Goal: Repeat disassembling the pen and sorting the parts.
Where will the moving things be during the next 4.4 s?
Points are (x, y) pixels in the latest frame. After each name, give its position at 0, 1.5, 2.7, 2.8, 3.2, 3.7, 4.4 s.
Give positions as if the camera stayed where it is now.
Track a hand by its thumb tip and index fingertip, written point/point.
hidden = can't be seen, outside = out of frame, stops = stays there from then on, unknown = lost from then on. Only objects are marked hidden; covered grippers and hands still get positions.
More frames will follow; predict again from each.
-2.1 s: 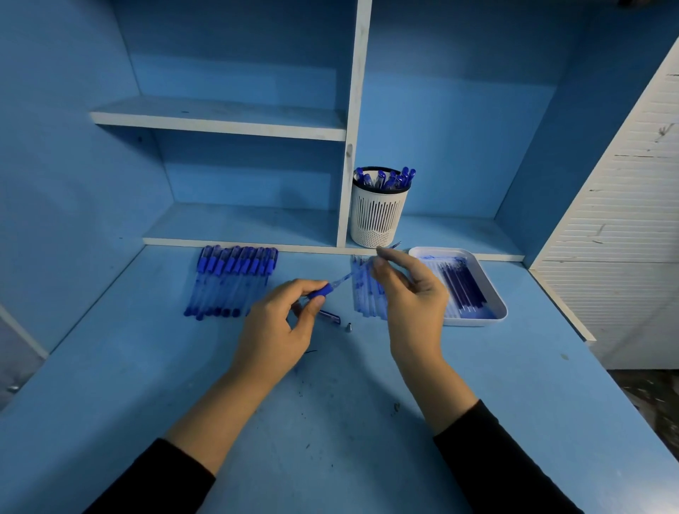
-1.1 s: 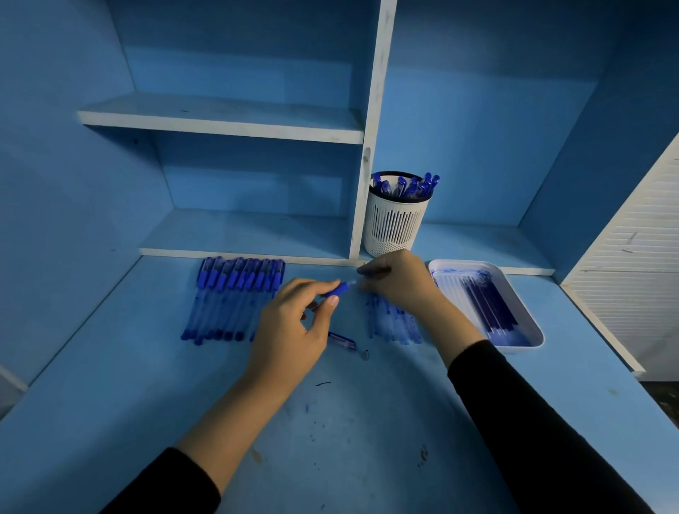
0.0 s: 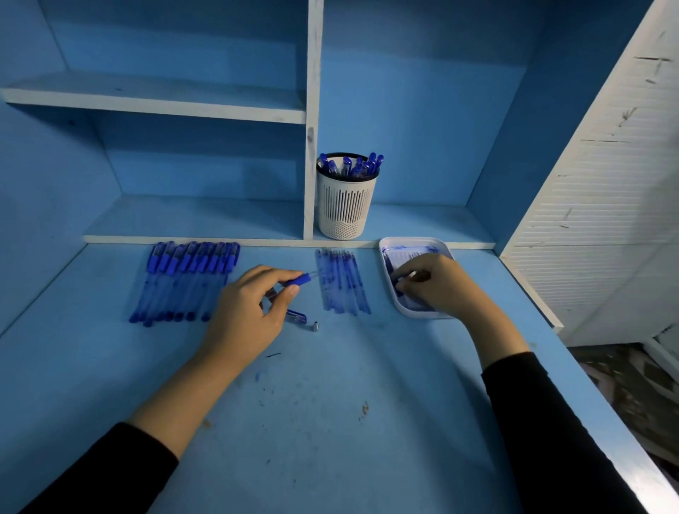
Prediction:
silver pen tip: (315, 326) (315, 326) (315, 326) (315, 326) (315, 326) (315, 326) (336, 275)
dark blue ink refill: (393, 273) (401, 253) (371, 241) (359, 245) (333, 264) (322, 279) (312, 275)
left hand: (293, 286)/(297, 273) (293, 280)/(298, 265) (300, 283)/(307, 266) (302, 284)/(309, 265) (298, 286)/(305, 270) (297, 291)/(303, 274) (287, 286)/(296, 272)
right hand: (402, 283)/(389, 281) (407, 260)/(392, 248) (358, 251)/(363, 244) (346, 263)/(345, 254) (350, 261)/(346, 253) (332, 279)/(325, 271) (342, 281)/(335, 274)

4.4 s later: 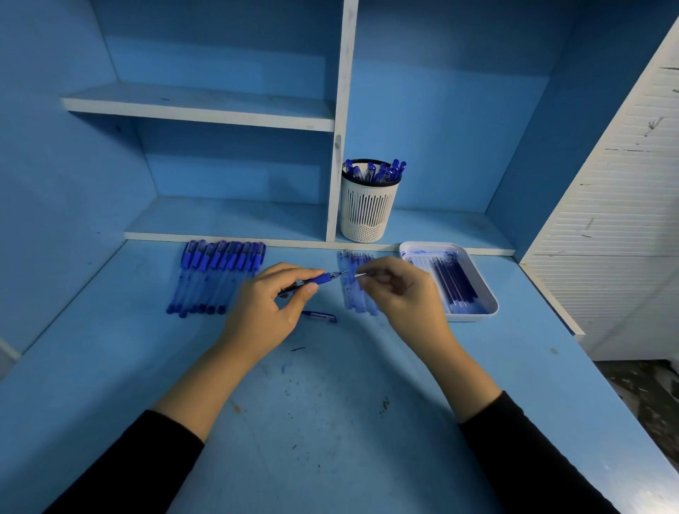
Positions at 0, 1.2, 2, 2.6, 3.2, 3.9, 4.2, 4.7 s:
blue pen barrel: (306, 284) (313, 292) (313, 292) (290, 276) (298, 287) (308, 292) (312, 296) (329, 274)
blue pen cap: (320, 316) (320, 316) (320, 316) (321, 315) (357, 283) (348, 287) (345, 292) (365, 260)
silver pen tip: (360, 274) (348, 284) (348, 285) (324, 263) (332, 282) hidden hidden hidden
left hand: (312, 284)/(321, 271) (320, 293)/(330, 277) (321, 293)/(329, 278) (298, 279)/(304, 265) (305, 292)/(314, 282) (314, 295)/(324, 284) (313, 296)/(324, 287) (328, 274)/(335, 263)
right hand: (364, 281)/(359, 274) (350, 290)/(349, 279) (347, 295)/(346, 278) (332, 320)/(328, 300) (374, 277)/(361, 273) (349, 290)/(343, 281) (342, 298)/(341, 286) (368, 266)/(373, 250)

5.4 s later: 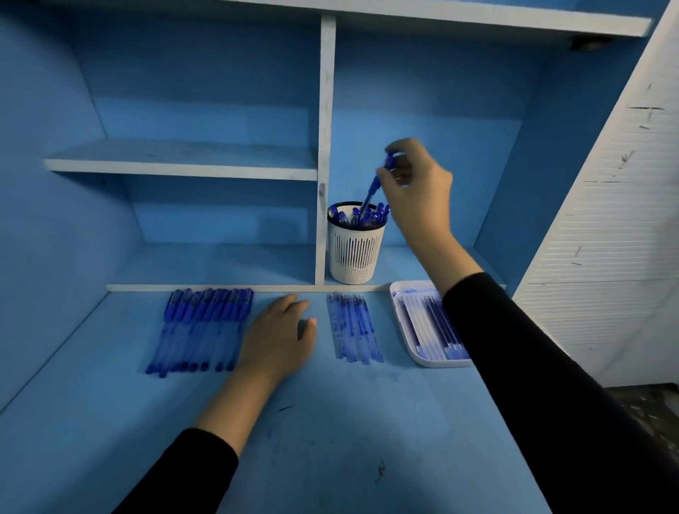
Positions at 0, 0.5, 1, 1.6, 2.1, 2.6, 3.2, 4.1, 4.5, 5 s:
blue pen barrel: (241, 326) (241, 326) (241, 326) (234, 330) (254, 330) (240, 340) (270, 367) (270, 376) (267, 379) (255, 367)
blue pen cap: (247, 302) (247, 302) (247, 302) (248, 303) (257, 305) (245, 289) (312, 325) (306, 340) (306, 341) (323, 312)
left hand: (308, 314)/(304, 293) (308, 313)/(304, 295) (212, 332)/(215, 316) (213, 335)/(216, 309) (214, 333)/(217, 307) (248, 316)/(245, 289) (287, 349)/(302, 320) (292, 348)/(302, 341) (289, 345)/(305, 332) (282, 338)/(288, 318)
right hand: (386, 172)/(387, 154) (363, 233)/(356, 218) (263, 332)/(256, 313) (250, 339)/(251, 321) (282, 333)/(271, 321) (275, 347)/(265, 329) (316, 319)/(319, 300) (315, 338)/(313, 335) (315, 337)/(311, 335) (334, 312)/(333, 310)

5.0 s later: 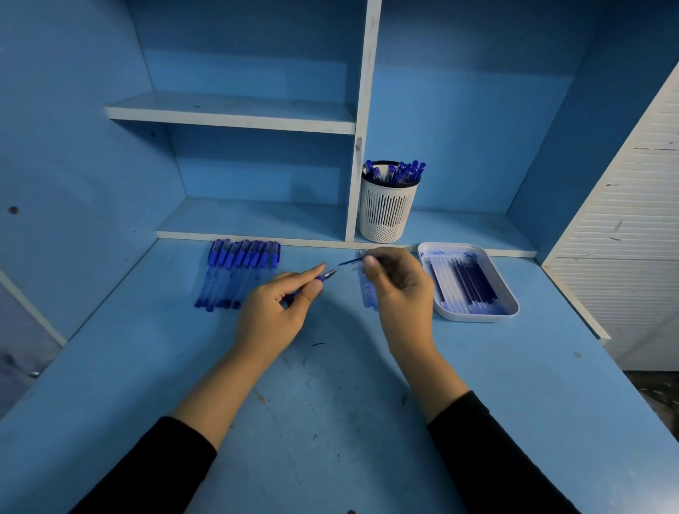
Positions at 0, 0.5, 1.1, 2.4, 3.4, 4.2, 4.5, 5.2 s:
blue pen barrel: (303, 288) (299, 285) (308, 295) (314, 298) (307, 294) (309, 296) (316, 301) (315, 298)
blue pen cap: (356, 260) (334, 301) (332, 307) stops
silver pen tip: (330, 273) (330, 271) (335, 287) (345, 289) (359, 280) (340, 323) stops
nearly empty clear refill: hidden hidden hidden hidden (339, 285) (342, 287) (346, 291) (370, 267)
left hand: (317, 282)/(324, 264) (312, 283)/(316, 267) (318, 297)/(327, 280) (320, 299)/(328, 283) (315, 294)/(322, 280) (317, 296)/(325, 282) (326, 301)/(333, 285) (323, 296)/(329, 283)
right hand: (367, 260)/(366, 258) (340, 310)/(336, 303) (338, 287)/(336, 280) (343, 293)/(339, 283) (361, 281)/(359, 275) (342, 299)/(346, 279) (350, 294)/(349, 292) (394, 260)/(394, 247)

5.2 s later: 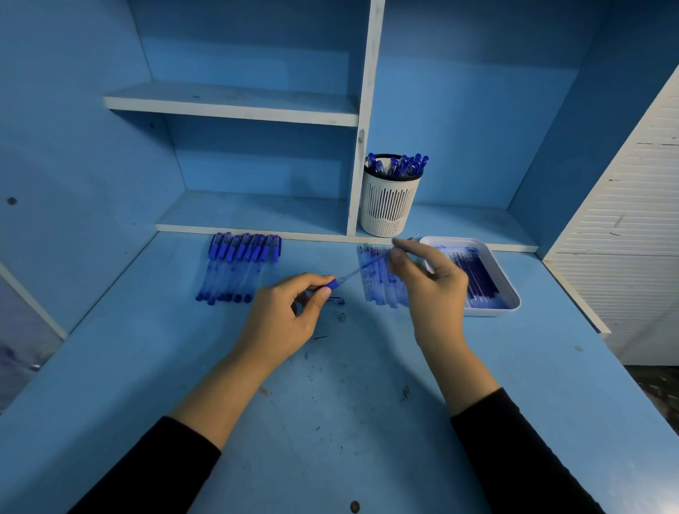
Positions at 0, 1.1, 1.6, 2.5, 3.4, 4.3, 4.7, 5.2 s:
blue pen barrel: (317, 291) (329, 251) (333, 260) (348, 275) (360, 274) (356, 272) (349, 275) (338, 284)
nearly empty clear refill: (373, 261) (362, 266) (362, 271) (362, 271) hidden hidden hidden hidden
dark blue ink refill: (438, 275) (438, 275) (438, 273) (437, 269) (424, 243) (411, 240) (389, 253) (370, 272)
left hand: (325, 289)/(331, 277) (331, 251)/(338, 237) (335, 260)/(344, 247) (350, 275)/(360, 260) (364, 273)/(376, 254) (361, 272)/(370, 252) (354, 277)/(364, 256) (343, 287)/(354, 269)
right hand: (397, 254)/(396, 240) (356, 255)/(355, 247) (413, 243)/(402, 239) (445, 279)/(432, 282) (424, 241)/(427, 237) (406, 253)/(400, 242) (404, 256)/(402, 245) (381, 275)/(375, 262)

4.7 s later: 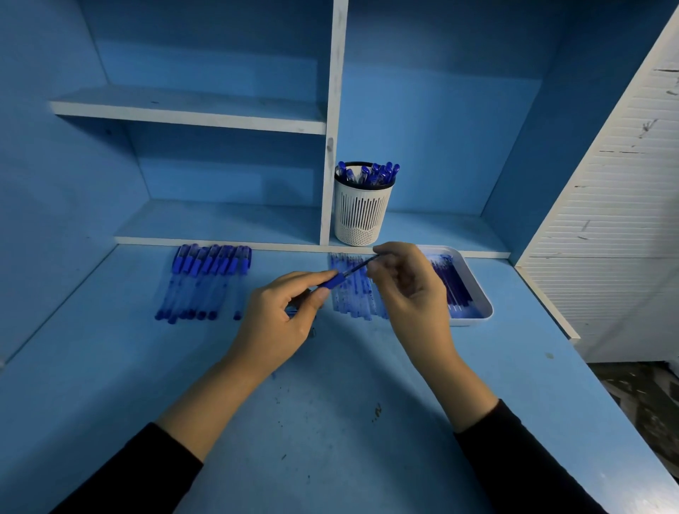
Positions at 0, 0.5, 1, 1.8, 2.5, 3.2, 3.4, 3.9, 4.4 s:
blue pen barrel: (318, 289) (307, 299) (286, 292) (300, 305) (302, 305) (301, 304) (301, 306) (260, 283) (266, 292)
silver pen tip: (312, 333) (312, 333) (316, 320) (335, 299) (339, 295) (339, 296) (338, 299) (295, 269) (302, 281)
dark blue ink refill: (361, 264) (340, 285) (318, 280) hidden hidden hidden hidden hidden hidden
left hand: (324, 291)/(333, 269) (313, 301)/(324, 282) (294, 293)/(307, 275) (306, 305)/(319, 292) (305, 306)/(320, 291) (306, 306)/(319, 290) (306, 308)/(318, 291) (267, 284)/(279, 267) (274, 293)/(286, 278)
right hand: (374, 268)/(372, 257) (351, 288)/(344, 275) (326, 323)/(316, 319) (337, 300)/(339, 300) (338, 300)/(336, 293) (335, 302)/(335, 291) (337, 304)/(335, 300) (312, 317)/(312, 302) (325, 302)/(314, 298)

